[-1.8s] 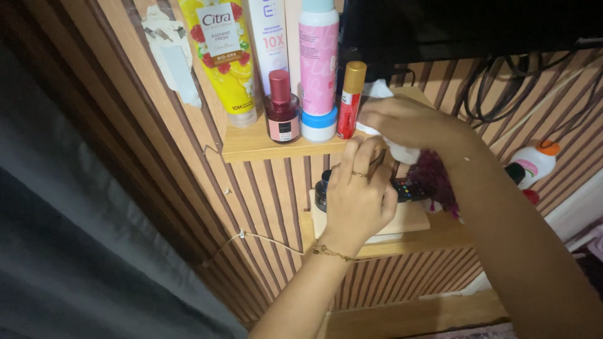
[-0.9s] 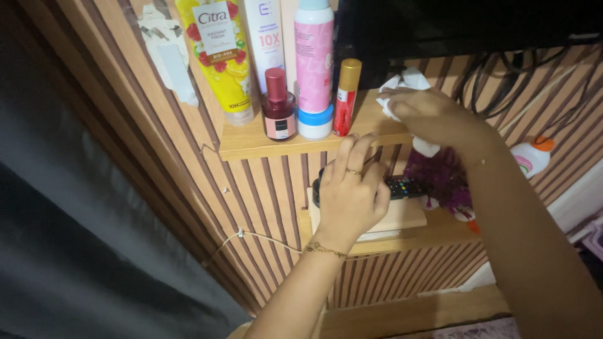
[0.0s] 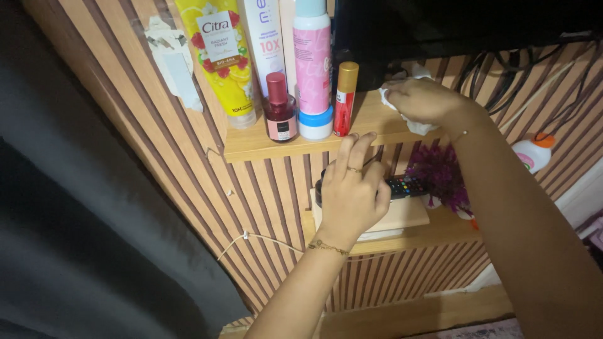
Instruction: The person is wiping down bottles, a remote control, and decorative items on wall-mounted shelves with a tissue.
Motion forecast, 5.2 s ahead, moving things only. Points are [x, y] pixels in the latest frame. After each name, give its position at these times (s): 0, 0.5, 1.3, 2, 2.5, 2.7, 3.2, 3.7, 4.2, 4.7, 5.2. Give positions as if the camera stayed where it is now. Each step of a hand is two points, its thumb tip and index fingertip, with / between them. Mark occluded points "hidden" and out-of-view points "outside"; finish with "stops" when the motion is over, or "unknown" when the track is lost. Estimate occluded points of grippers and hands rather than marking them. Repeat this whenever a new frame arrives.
white tissue: [407, 96] [404, 108] [392, 113] [389, 105] [404, 108] [392, 112] [381, 110] [379, 118] [418, 108] [420, 117] [408, 107]
left hand: [379, 180]/[379, 171] [365, 194]/[366, 191] [265, 153]/[263, 141] [270, 164]/[261, 140] [267, 168]/[260, 139] stops
right hand: [386, 94]/[384, 93] [387, 128]/[389, 126] [375, 130]/[364, 119] [365, 106]/[366, 113] [387, 124]/[383, 110] [378, 132]/[378, 132] [356, 112]/[360, 121] [354, 164]/[352, 132] [386, 136]/[393, 117] [388, 92]/[391, 86] [383, 119]/[388, 111]

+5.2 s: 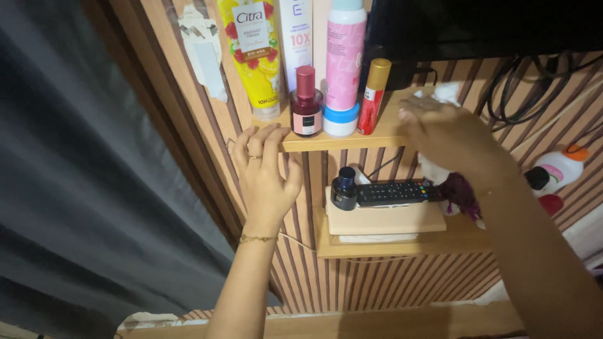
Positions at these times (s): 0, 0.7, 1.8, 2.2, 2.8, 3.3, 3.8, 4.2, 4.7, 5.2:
white tissue: [437, 108] [413, 116] [396, 131] [395, 128] [398, 128] [425, 136] [432, 135] [422, 134] [438, 127] [405, 128]
dark red perfume bottle: [306, 107] [306, 107] [306, 107] [306, 107] [306, 107] [306, 107] [306, 107] [306, 107] [306, 107] [293, 104]
left hand: [289, 159]/[285, 130] [289, 162]/[287, 132] [285, 162]/[284, 130] [286, 161]/[283, 130] [286, 162]/[286, 130] [287, 161]/[284, 130] [287, 160]/[284, 129] [290, 158]/[286, 128] [279, 159]/[277, 128] [305, 126]/[270, 82]
right hand: [410, 118]/[415, 111] [387, 127]/[389, 120] [388, 161]/[387, 112] [392, 155]/[388, 101] [396, 163]/[389, 111] [408, 159]/[425, 123] [410, 162]/[416, 103] [406, 127]/[394, 116] [419, 110]/[397, 97] [410, 109]/[411, 115]

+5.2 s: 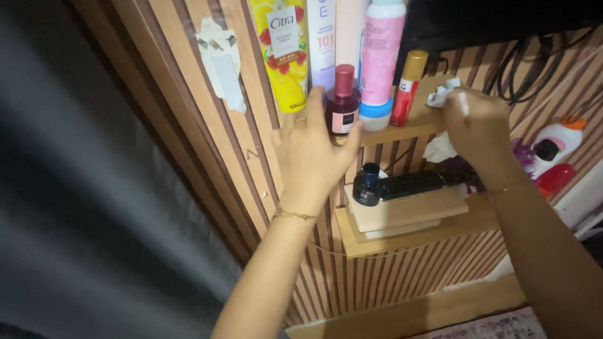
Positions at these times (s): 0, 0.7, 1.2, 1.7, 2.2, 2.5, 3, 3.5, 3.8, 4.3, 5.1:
white tissue: [443, 118] [337, 200] [362, 258] [331, 225] [353, 214] [332, 236] [343, 248] [330, 247] [368, 247] [325, 258] [355, 250]
dark red perfume bottle: [343, 105] [316, 191] [334, 240] [319, 233] [323, 233] [318, 220] [320, 227] [302, 241] [308, 243] [307, 246] [343, 266]
left hand: [357, 126]/[318, 87] [338, 231]/[333, 181] [311, 244]/[339, 223] [336, 235]/[310, 215] [319, 229]/[320, 207] [301, 225]/[312, 207] [315, 240]/[312, 213] [309, 232]/[289, 217] [276, 245]/[288, 217] [288, 254]/[302, 218] [322, 250]/[320, 236]
right hand: [449, 98]/[445, 104] [366, 257]/[336, 225] [373, 232]/[359, 224] [315, 203]/[314, 196] [365, 178]/[338, 174] [316, 237]/[320, 203] [331, 229]/[324, 199] [324, 233]/[317, 231] [375, 254]/[367, 225] [311, 255]/[306, 243] [315, 224]/[325, 245]

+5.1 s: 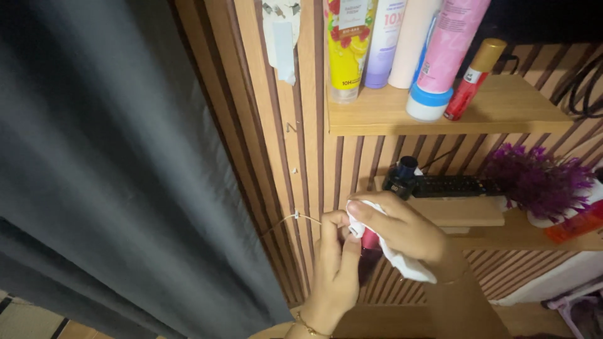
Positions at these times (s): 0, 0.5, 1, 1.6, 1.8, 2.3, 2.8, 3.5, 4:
white tissue: [388, 240] [364, 253] [369, 262] [386, 275] [375, 279] [417, 259] [372, 214] [394, 216] [384, 134]
dark red perfume bottle: [369, 254] [341, 229] [328, 151] [293, 78] [303, 40] [266, 88] [296, 25] [316, 15] [233, 36]
yellow Citra tube: [349, 34] [349, 34] [349, 34] [349, 34] [349, 34] [289, 38] [349, 7] outside [279, 14]
pink Lavojoy tube: hidden hidden hidden hidden hidden [356, 12] [356, 12] [355, 63] [300, 48]
left hand: [353, 233]/[353, 220] [343, 223]/[335, 208] [373, 147]/[329, 120] [310, 52]/[304, 65] [331, 17]/outside [271, 45]/[272, 52] outside outside outside
right hand: [351, 206]/[356, 230] [366, 206]/[342, 212] [383, 251]/[368, 234] [392, 259]/[382, 247] [379, 263]/[367, 253] [419, 265]/[430, 233] [371, 220]/[381, 209] [398, 224]/[406, 207] [383, 136]/[388, 131]

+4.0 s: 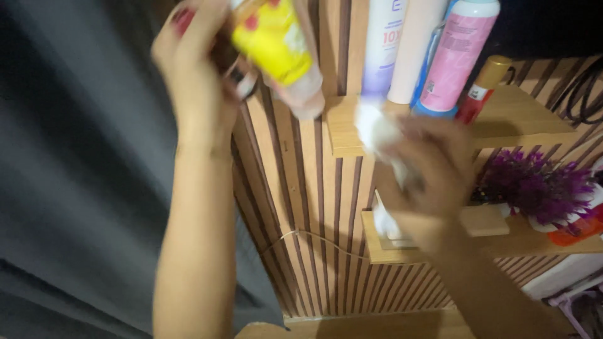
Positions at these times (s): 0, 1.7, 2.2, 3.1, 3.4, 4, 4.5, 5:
white tissue: [384, 155] [337, 95] [330, 103] [375, 226] [400, 250] [394, 258] [389, 261] [386, 265]
dark red perfume bottle: [224, 61] hidden hidden [256, 48] [301, 36] [297, 31] [298, 35] [343, 91]
yellow Citra tube: [271, 38] hidden hidden outside outside outside outside [387, 56]
pink Lavojoy tube: [294, 71] hidden hidden [327, 28] [358, 33] [356, 28] [373, 9] [356, 5]
right hand: [384, 157]/[389, 153] [308, 134]/[319, 112] [309, 134]/[314, 111] [408, 255]/[396, 234] [435, 279]/[425, 253] [437, 276]/[416, 256] [431, 278]/[413, 258] [429, 277]/[408, 261]

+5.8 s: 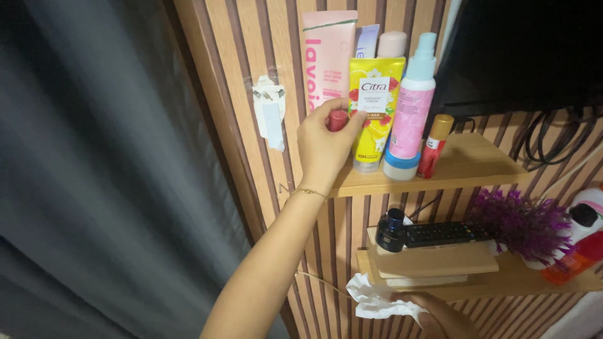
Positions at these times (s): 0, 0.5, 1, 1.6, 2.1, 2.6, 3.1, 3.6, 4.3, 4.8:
white tissue: [379, 300] [377, 303] [373, 307] [380, 312] [385, 311] [487, 331] outside [588, 238] outside [543, 249]
dark red perfume bottle: [337, 127] [340, 127] [326, 135] [306, 130] [306, 148] [291, 149] [262, 247] [247, 278] [239, 294] [338, 333]
white bottle with black cap: [574, 231] [574, 231] [574, 231] [574, 231] [574, 231] [574, 231] [574, 231] [578, 229] [595, 209] [508, 262]
left hand: [362, 113]/[347, 105] [364, 116]/[346, 105] [331, 124]/[317, 109] [323, 127]/[308, 112] [335, 129]/[311, 114] [300, 124]/[284, 115] [243, 213]/[253, 217] [222, 248]/[233, 251] [215, 272]/[222, 268] [336, 300]/[343, 286]
right hand: [419, 307]/[399, 296] [422, 309]/[403, 298] [416, 309]/[402, 299] [423, 314]/[408, 304] [425, 315]/[408, 304] [505, 310]/[507, 300] outside [583, 210]/[592, 206] outside unknown

